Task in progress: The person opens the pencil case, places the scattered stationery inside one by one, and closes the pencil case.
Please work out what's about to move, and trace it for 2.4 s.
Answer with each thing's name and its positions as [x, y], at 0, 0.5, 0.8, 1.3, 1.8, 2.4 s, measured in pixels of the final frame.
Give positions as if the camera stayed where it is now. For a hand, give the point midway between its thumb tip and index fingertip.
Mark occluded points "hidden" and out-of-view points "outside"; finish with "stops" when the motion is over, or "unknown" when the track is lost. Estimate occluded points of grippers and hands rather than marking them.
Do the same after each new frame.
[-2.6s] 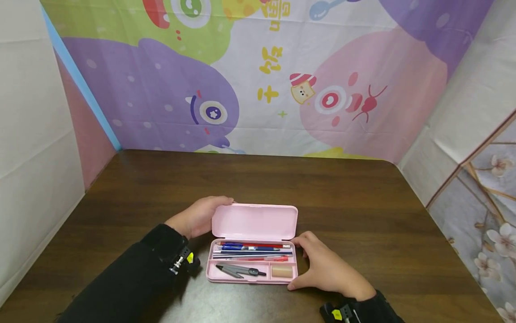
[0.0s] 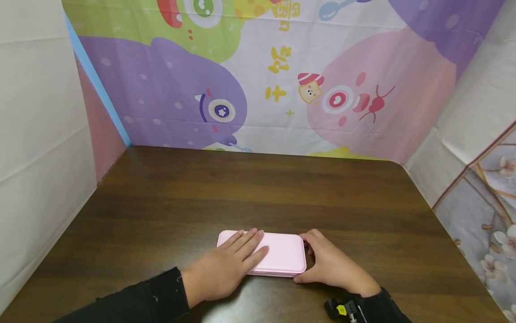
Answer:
left hand: [257, 252] [257, 252] [252, 249] [223, 239] [221, 248] unknown

